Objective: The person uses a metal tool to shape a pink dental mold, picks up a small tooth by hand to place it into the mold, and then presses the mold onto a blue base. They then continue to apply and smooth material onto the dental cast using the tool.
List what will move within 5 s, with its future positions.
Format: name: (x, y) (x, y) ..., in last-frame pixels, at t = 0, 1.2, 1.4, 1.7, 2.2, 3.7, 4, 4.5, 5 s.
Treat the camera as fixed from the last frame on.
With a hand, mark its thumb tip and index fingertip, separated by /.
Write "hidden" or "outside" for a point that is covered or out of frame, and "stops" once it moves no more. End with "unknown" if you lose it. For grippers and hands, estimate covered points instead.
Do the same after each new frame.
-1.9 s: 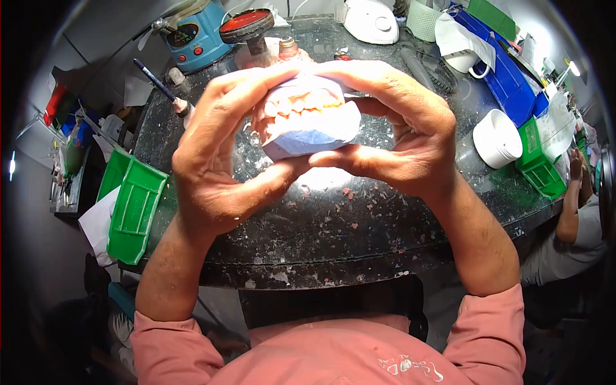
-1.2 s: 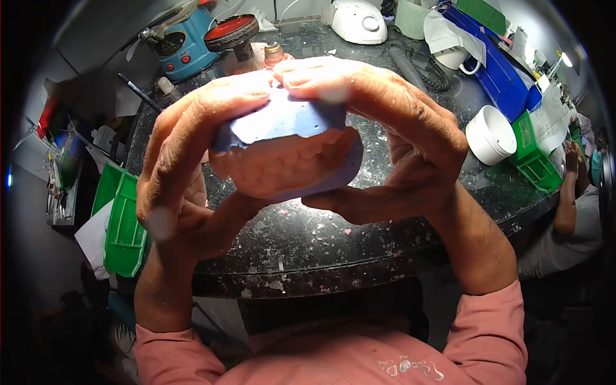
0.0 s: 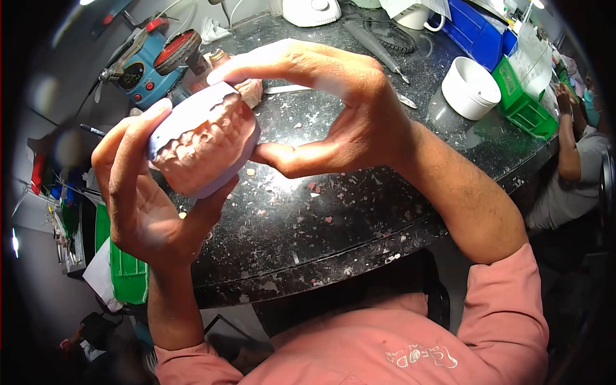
U-shaped pink lower dental mold on blue base: (214, 162) (241, 144) (243, 156) (246, 164) (246, 168) (232, 152) (230, 140) (208, 121) (212, 104)
upper dental cast with handwriting on blue base: (193, 123) (218, 107) (218, 118) (218, 125) (224, 136) (205, 122) (206, 112) (175, 123) (180, 116)
left hand: (221, 171)/(146, 106) (232, 195)/(169, 100) (233, 205)/(162, 101) (230, 210)/(156, 109) (243, 193)/(175, 115) (238, 187)/(182, 103) (243, 188)/(193, 103) (217, 144)/(179, 115) (160, 133)/(186, 95)
right hand: (265, 142)/(235, 79) (262, 177)/(237, 69) (264, 183)/(236, 70) (273, 161)/(245, 74) (263, 169)/(220, 102) (248, 184)/(211, 76) (243, 175)/(211, 80) (243, 164)/(196, 91) (255, 144)/(208, 80)

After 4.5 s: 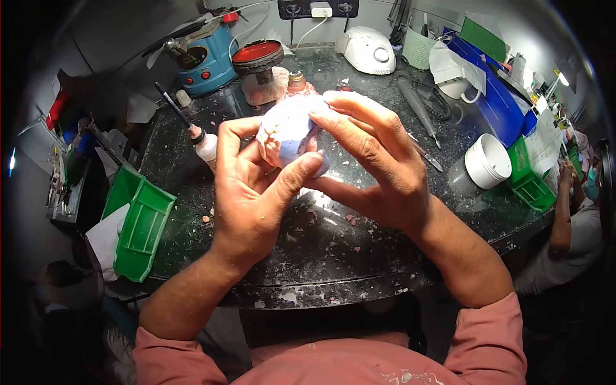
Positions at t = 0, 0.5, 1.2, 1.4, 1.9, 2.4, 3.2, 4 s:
U-shaped pink lower dental mold on blue base: (310, 140) (317, 127) (357, 156) (379, 170) (348, 165) (300, 145) (302, 143) (267, 119)
upper dental cast with handwriting on blue base: (282, 130) (287, 125) (259, 98) (299, 161) (303, 178) stops
metal wax knife with wooden handle: (422, 152) hidden hidden hidden hidden hidden hidden (411, 138)
left hand: (313, 162)/(276, 122) (262, 132)/(285, 107) (221, 107)/(240, 76) (293, 173)/(295, 143) (296, 185)/(315, 122) (224, 129)/(293, 131) (230, 129)/(297, 127) (244, 115)/(268, 115)
right hand: (321, 184)/(321, 114) (335, 171)/(332, 110) (333, 176)/(381, 102) (335, 194)/(412, 117) (326, 200)/(382, 140) (329, 176)/(338, 143) (345, 163)/(358, 126) (395, 112)/(406, 124)

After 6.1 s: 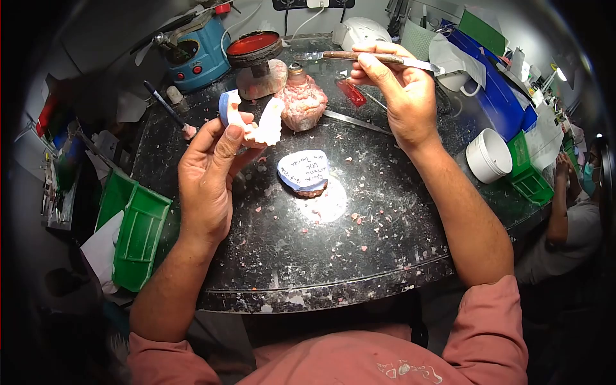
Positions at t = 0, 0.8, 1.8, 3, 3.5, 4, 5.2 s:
metal wax knife with wooden handle: hidden (367, 59) (360, 81) (360, 88) (376, 69) (330, 12) (376, 72)
left hand: (229, 129)/(246, 116) (211, 121)/(240, 117) (239, 136)/(245, 114) (237, 137)/(244, 114) (231, 136)/(243, 121) (223, 133)/(243, 124) (217, 136)/(233, 120)

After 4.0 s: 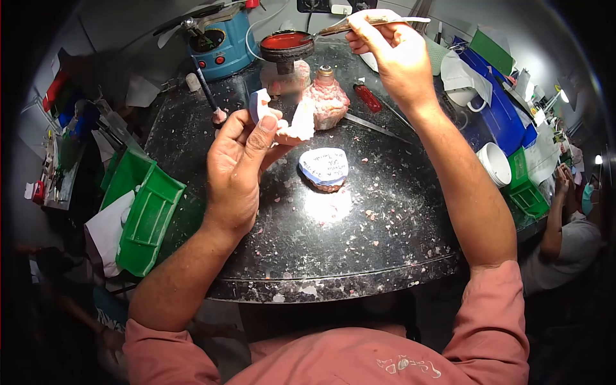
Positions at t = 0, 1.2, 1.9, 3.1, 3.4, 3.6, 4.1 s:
metal wax knife with wooden handle: (368, 23) (403, 83) (411, 83) (420, 102) stops
left hand: (264, 119)/(280, 114) (255, 121)/(271, 109) (251, 123)/(276, 110) (252, 116)/(276, 108) stops
right hand: (357, 22)/(352, 21) (427, 77)/(403, 72) (438, 82)/(417, 74) (424, 103)/(414, 91) (421, 100)/(412, 89) (418, 100)/(412, 89) (427, 101)/(417, 85)

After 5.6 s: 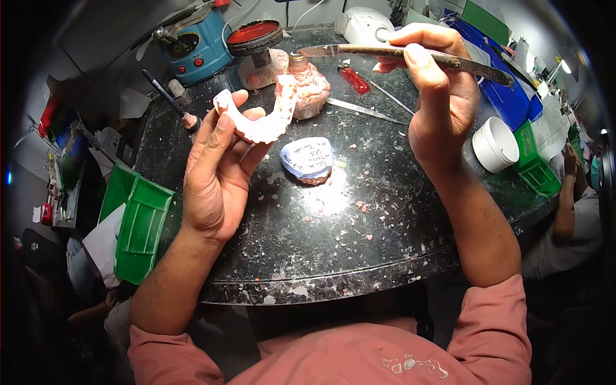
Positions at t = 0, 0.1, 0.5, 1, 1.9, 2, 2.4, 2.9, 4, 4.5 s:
U-shaped pink lower dental mold on blue base: (263, 123) (262, 123) (264, 125) (269, 128) (252, 187) (252, 190) (268, 96) (260, 100) (263, 98) (274, 107)
metal wax knife with wooden handle: (399, 54) (399, 55) (398, 56) (393, 57) (292, 118) (298, 129) (362, 84) (367, 97) (369, 96) (381, 78)
left hand: (218, 118)/(238, 96) (218, 118)/(238, 96) (218, 117)/(238, 96) (232, 127)/(248, 99) (243, 120)/(284, 131) (241, 119)/(287, 135) (237, 151)/(260, 93) (253, 173)/(251, 90) (256, 173)/(254, 90) (260, 165)/(273, 105)
right hand: (419, 55)/(400, 38) (420, 56)/(401, 37) (419, 57)/(402, 38) (414, 60)/(396, 41) (306, 164)/(292, 146) (305, 166)/(294, 155) (323, 120)/(329, 99) (320, 145)/(327, 124) (322, 143)/(331, 120) (327, 122)/(346, 94)

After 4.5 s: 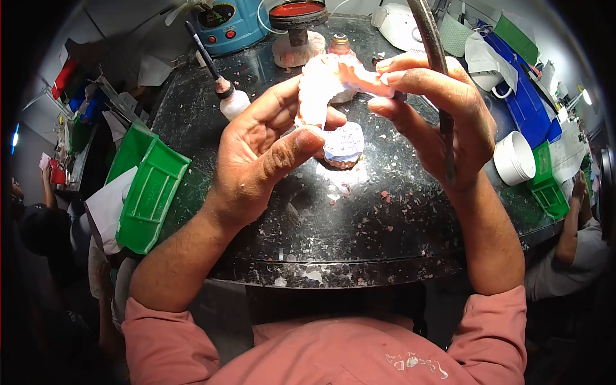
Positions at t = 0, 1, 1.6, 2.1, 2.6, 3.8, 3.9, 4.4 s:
U-shaped pink lower dental mold on blue base: (329, 79) (280, 77) (287, 78) (295, 82) (294, 84) (294, 85) (293, 86) (282, 88)
metal wax knife with wooden handle: (438, 72) outside (415, 37) (421, 41) (411, 51) (413, 54) (413, 54) (431, 42)
left hand: (316, 131)/(320, 80) (274, 96)/(283, 68) (298, 108)/(287, 75) (310, 118)/(291, 75) (310, 119)/(292, 85) (313, 125)/(294, 82) (311, 124)/(294, 83) (301, 108)/(280, 83)
right hand: (377, 105)/(407, 79) outside (432, 31)/(421, 31) (441, 34)/(419, 36) (423, 42)/(404, 47) (419, 48)/(405, 46) (419, 48)/(406, 45) (447, 36)/(425, 31)

